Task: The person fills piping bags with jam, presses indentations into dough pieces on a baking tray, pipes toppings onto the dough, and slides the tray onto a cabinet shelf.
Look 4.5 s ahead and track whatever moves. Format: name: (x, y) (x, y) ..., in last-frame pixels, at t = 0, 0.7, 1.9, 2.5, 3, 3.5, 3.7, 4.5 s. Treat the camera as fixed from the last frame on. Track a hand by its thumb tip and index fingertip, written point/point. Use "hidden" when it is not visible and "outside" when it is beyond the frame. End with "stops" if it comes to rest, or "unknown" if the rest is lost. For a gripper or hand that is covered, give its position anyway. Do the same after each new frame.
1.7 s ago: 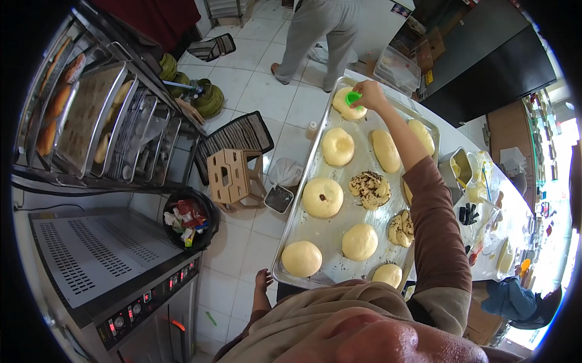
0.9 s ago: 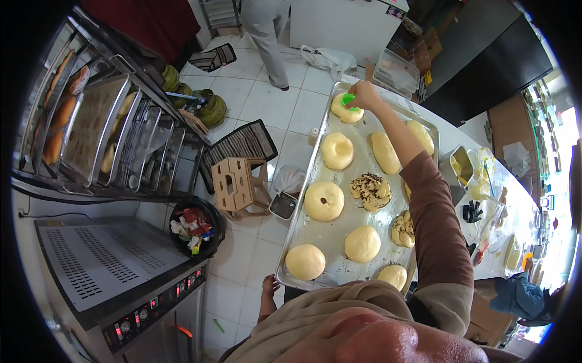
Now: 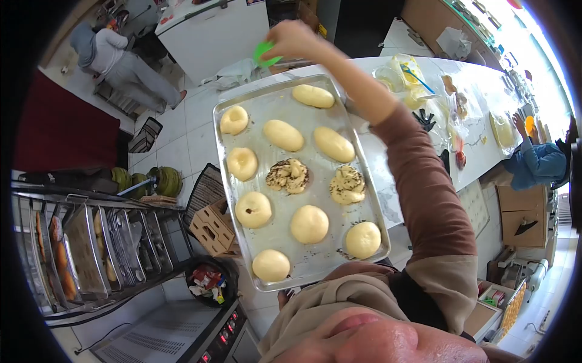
small green plastic cup: (266, 54) (394, 85) (394, 85) (394, 85) hidden hidden hidden hidden
piping bag of yellow cream: (452, 123) (452, 123) (479, 125) (321, 114) (233, 128) (232, 129) (230, 126) (227, 131)
left hand: (282, 287)/(285, 284) (316, 278)/(317, 276) (284, 308)/(282, 303) (294, 292)/(295, 291) (276, 295)/(278, 293) (273, 291)/(276, 289) stops
right hand: (265, 59)/(273, 45) (448, 84)/(446, 82) (490, 122)/(487, 122) (310, 94)/(313, 123) (220, 133)/(231, 148) (221, 132)/(232, 147) (219, 128)/(230, 143) (218, 133)/(231, 147)

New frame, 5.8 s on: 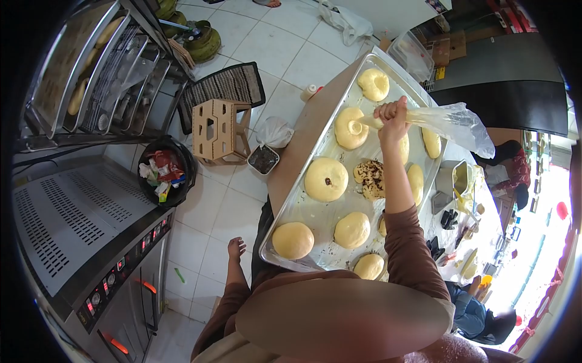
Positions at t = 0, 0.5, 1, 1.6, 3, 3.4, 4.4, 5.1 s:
piping bag of yellow cream: (420, 117) (418, 120) (423, 129) (428, 125) (426, 114) (433, 132) (437, 77) (438, 71)
right hand: (406, 99)/(396, 118) (401, 100)/(393, 121) (407, 110)/(399, 131) (413, 108)/(403, 125) (411, 96)/(403, 116) (421, 113)/(410, 131) (421, 62)/(415, 74) (423, 58)/(417, 71)

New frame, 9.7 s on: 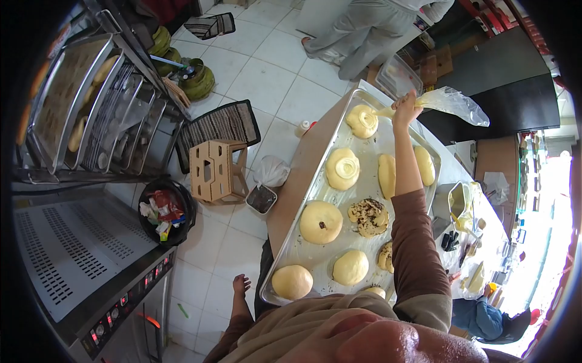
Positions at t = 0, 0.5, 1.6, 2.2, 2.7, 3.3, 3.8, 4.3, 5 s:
piping bag of yellow cream: (427, 101) (444, 145) (462, 242) stops
piping bag of red jam: (454, 277) (454, 277) (453, 276) (477, 291) (418, 295) (433, 306) (433, 304) (446, 304) (446, 328)
left hand: (242, 274)/(244, 274) (247, 273)/(249, 272) (289, 294)/(289, 294) (228, 320)/(225, 319) (442, 313)/(442, 302) (459, 320)/(452, 325) (455, 319)/(452, 318) (461, 318)/(460, 319) (448, 339)/(445, 332)
right hand: (413, 90)/(408, 102) (443, 133)/(441, 143) (452, 279)/(449, 283) (480, 291)/(481, 285) (432, 328)/(432, 322) (442, 327)/(441, 322) (446, 324)/(445, 320) (443, 328)/(441, 324) (439, 342)/(446, 333)

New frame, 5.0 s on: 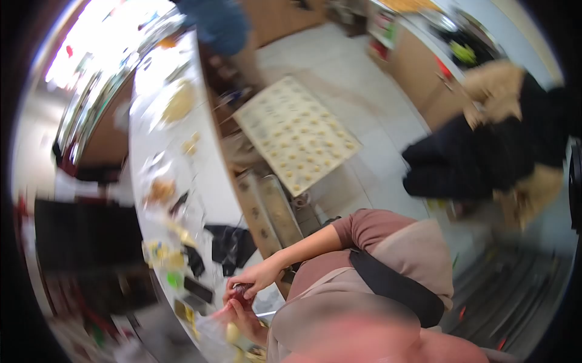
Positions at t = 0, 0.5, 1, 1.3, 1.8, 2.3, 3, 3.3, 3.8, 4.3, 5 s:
piping bag of red jam: (232, 304) (322, 277) (375, 254) (411, 247) (381, 280) (367, 327) (394, 347) (390, 348) (320, 355) (246, 326) (217, 292)
blue-handled scissors: hidden hidden hidden hidden hidden hidden (471, 135) (464, 146) (447, 196) (231, 249) (221, 244)
left hand: (232, 301)/(234, 291) (322, 266)/(324, 255) (384, 238)/(379, 228) (422, 221)/(413, 209) (392, 250)/(389, 231) (365, 322)/(358, 311) (390, 344)/(379, 340) (388, 338)/(381, 338) (324, 341)/(315, 343) (239, 313)/(242, 317) (211, 277)/(213, 284)
right hand: (248, 299)/(233, 292) (367, 262)/(366, 260) (491, 239)/(487, 235) (508, 226)/(506, 223) (511, 209)/(510, 205) (522, 140)/(515, 137) (474, 146)/(476, 140) (466, 154)/(466, 154) (444, 208)/(441, 206) (230, 250)/(222, 252) (226, 244)/(231, 235)

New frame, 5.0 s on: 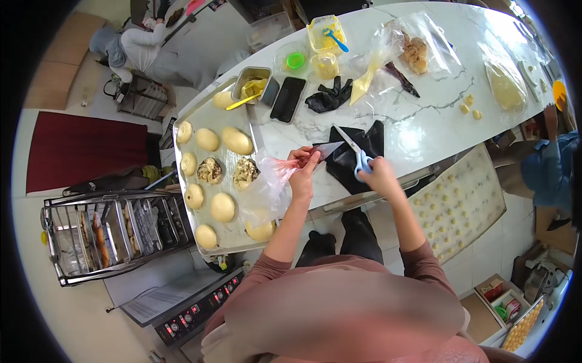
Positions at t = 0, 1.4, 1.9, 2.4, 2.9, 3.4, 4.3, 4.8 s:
piping bag of red jam: (296, 162) (287, 172) (215, 193) (163, 154) stops
left hand: (317, 154)/(306, 154) (290, 155)/(306, 158) (203, 245)/(185, 230) (219, 287)/(219, 286) (240, 271)/(241, 268) stops
right hand: (361, 172)/(371, 176) (362, 171)/(376, 165) (205, 188)/(205, 189) (156, 150)/(163, 157) stops

